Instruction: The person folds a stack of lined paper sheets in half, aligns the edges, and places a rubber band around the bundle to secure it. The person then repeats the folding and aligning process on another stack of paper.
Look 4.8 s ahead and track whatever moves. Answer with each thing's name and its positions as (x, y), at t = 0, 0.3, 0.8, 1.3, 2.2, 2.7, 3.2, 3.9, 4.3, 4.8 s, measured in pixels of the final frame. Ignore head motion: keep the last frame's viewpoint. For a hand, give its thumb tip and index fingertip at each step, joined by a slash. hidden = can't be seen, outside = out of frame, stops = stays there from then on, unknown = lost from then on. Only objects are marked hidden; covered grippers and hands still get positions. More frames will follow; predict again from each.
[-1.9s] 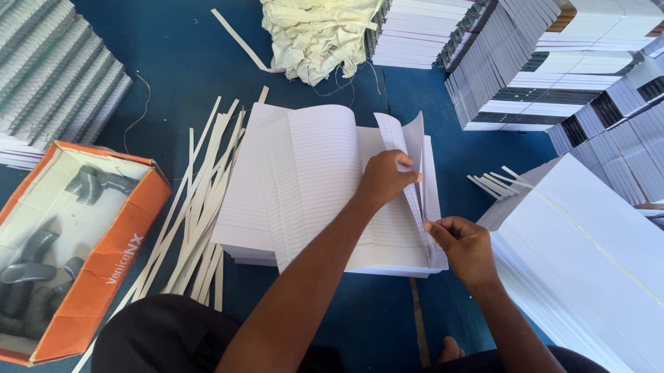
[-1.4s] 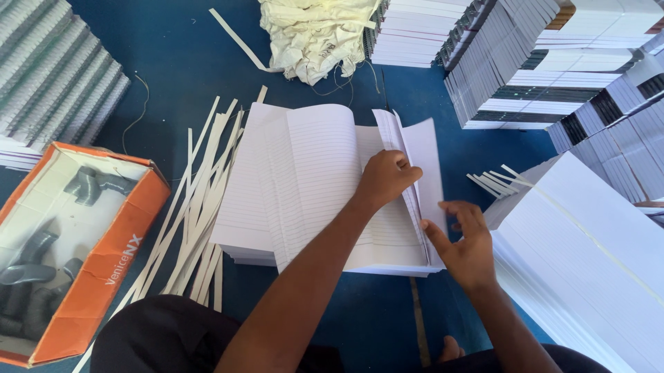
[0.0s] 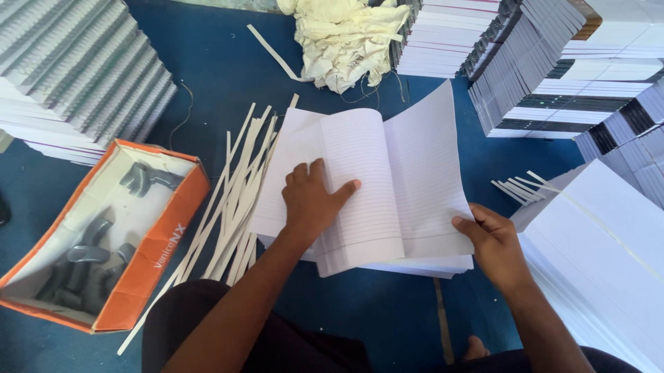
left hand: (359, 186)/(318, 163) (379, 183)/(341, 158) (429, 179)/(388, 127) (473, 181)/(426, 130) (461, 140)/(414, 148) (440, 234)/(461, 264) (342, 225)/(347, 225) (276, 186)/(273, 198) (306, 213)/(275, 208) (296, 203)/(281, 210)
right hand: (457, 219)/(447, 213) (454, 219)/(444, 214) (456, 220)/(445, 214) (469, 222)/(455, 215) (460, 221)/(456, 234) (462, 218)/(457, 226) (471, 213)/(462, 225) (461, 221)/(462, 228) (475, 207)/(466, 223) (456, 213)/(464, 224)

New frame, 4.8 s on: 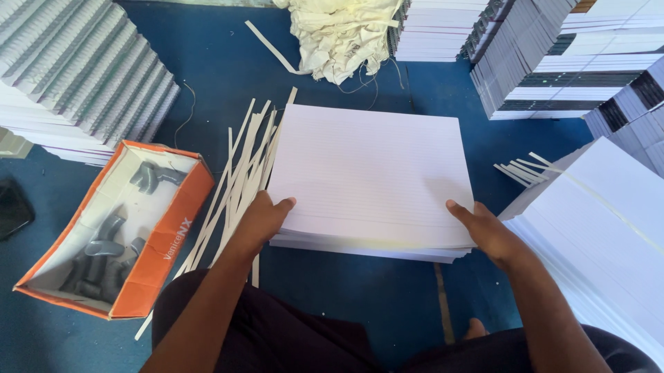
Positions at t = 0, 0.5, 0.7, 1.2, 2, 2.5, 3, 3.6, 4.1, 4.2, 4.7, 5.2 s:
batch of lined paper sheets: (371, 174) (368, 178) (371, 175) (369, 176) (369, 177) (370, 177) (371, 177) (381, 88) (377, 102) (377, 104) stops
left hand: (291, 200)/(278, 208) (275, 169)/(275, 186) (275, 162)/(279, 175) (282, 146)/(283, 159) (292, 151)/(280, 162) (292, 147)/(284, 159) (291, 149)/(281, 154) (276, 87)/(269, 79) (270, 124)/(262, 110) (271, 126)/(263, 115) (279, 137)/(255, 116) (277, 140)/(264, 127)
right hand: (449, 202)/(460, 212) (466, 184)/(462, 199) (458, 192)/(464, 189) (464, 154)/(460, 173) (462, 142)/(456, 165) (445, 157)/(454, 171) (439, 160)/(451, 168) (474, 101)/(484, 85) (473, 136)/(489, 118) (473, 138)/(488, 120) (469, 148)/(475, 144) (473, 152)/(481, 145)

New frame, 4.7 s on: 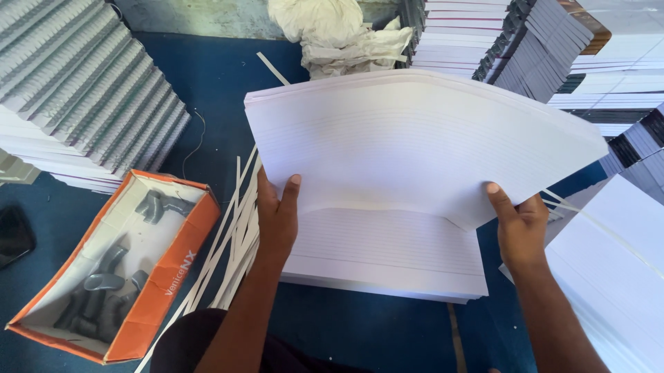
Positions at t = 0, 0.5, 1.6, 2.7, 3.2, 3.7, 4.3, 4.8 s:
batch of lined paper sheets: (394, 147) (395, 151) (392, 154) (393, 219) (388, 221) (385, 220) (390, 221) (390, 222)
left hand: (298, 178)/(274, 154) (296, 181)/(283, 165) (292, 183)/(285, 175) (307, 202)/(300, 205) (307, 202)/(293, 219) (301, 195)/(294, 218) (310, 206)/(291, 208) (297, 203)/(296, 211)
right hand: (488, 192)/(494, 186) (493, 196)/(500, 189) (491, 198)/(492, 192) (474, 214)/(485, 226) (472, 218)/(483, 225) (478, 218)/(484, 223) (479, 219)/(483, 224) (484, 223)/(491, 220)

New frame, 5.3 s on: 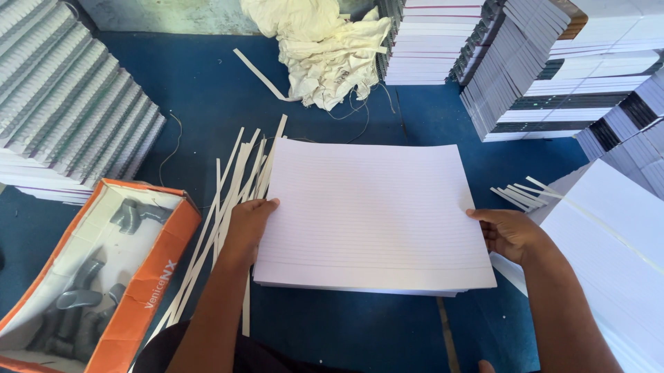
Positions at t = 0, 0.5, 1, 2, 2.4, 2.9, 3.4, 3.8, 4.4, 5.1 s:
batch of lined paper sheets: (372, 214) (378, 213) (425, 206) outside outside outside outside outside outside outside
left hand: (275, 202)/(277, 208) (278, 207)/(277, 210) (319, 175)/(319, 172) (622, 170)/(606, 178) (620, 188)/(597, 175) (605, 195)/(585, 189) (589, 203)/(571, 198) (579, 200)/(559, 188) (577, 200)/(559, 192) (574, 200)/(558, 194)
right hand: (467, 211)/(469, 220) (473, 206)/(476, 213) (543, 195)/(537, 199) outside outside outside outside outside outside outside

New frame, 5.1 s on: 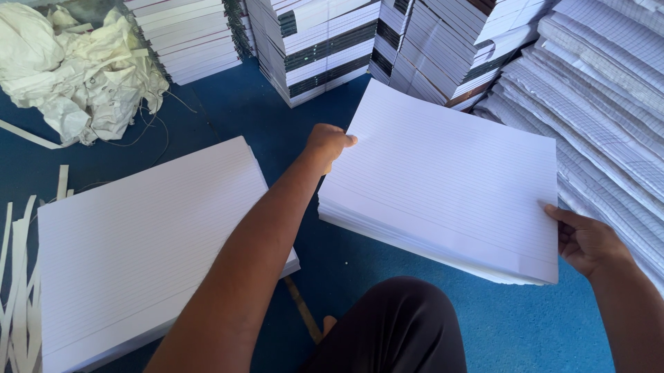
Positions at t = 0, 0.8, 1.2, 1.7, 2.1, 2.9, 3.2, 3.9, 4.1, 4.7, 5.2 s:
left hand: (356, 139)/(348, 137) (357, 140)/(350, 139) (357, 140)/(350, 139) (354, 139)/(343, 144) (365, 127)/(352, 143) (363, 128)/(351, 147) (338, 142)/(342, 164) (293, 189)/(314, 204) (299, 200)/(327, 210) (304, 204)/(338, 200) (299, 177)/(313, 193)
right hand: (549, 207)/(549, 216) (550, 208)/(552, 215) (550, 209)/(551, 215) (551, 204)/(552, 221) (570, 178)/(542, 223) (575, 180)/(549, 215) (606, 221)/(543, 248) (571, 300)/(522, 263) (582, 301)/(531, 261) (578, 297)/(528, 263) (617, 268)/(576, 281)

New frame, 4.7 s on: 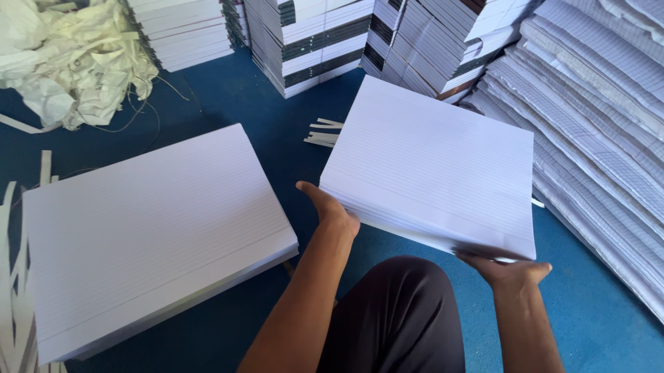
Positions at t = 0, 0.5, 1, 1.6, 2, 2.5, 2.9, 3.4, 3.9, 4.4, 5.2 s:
batch of lined paper sheets: (437, 166) (437, 167) (435, 166) (411, 157) stops
left hand: (300, 184)/(331, 183) (297, 156)/(307, 175) (333, 146)/(340, 166) (296, 142)/(310, 168) (203, 170)/(218, 177) (126, 235)/(131, 226) (103, 249)/(115, 240) (73, 247)/(94, 242) (14, 290)/(20, 279) (33, 298)/(34, 302) outside
right hand: (549, 267)/(506, 240) (582, 238)/(547, 255) (556, 209)/(515, 238) (530, 169)/(536, 191) (359, 136)/(381, 131) (209, 219)/(227, 190) (198, 240)/(210, 218) (205, 248)/(214, 228) stops

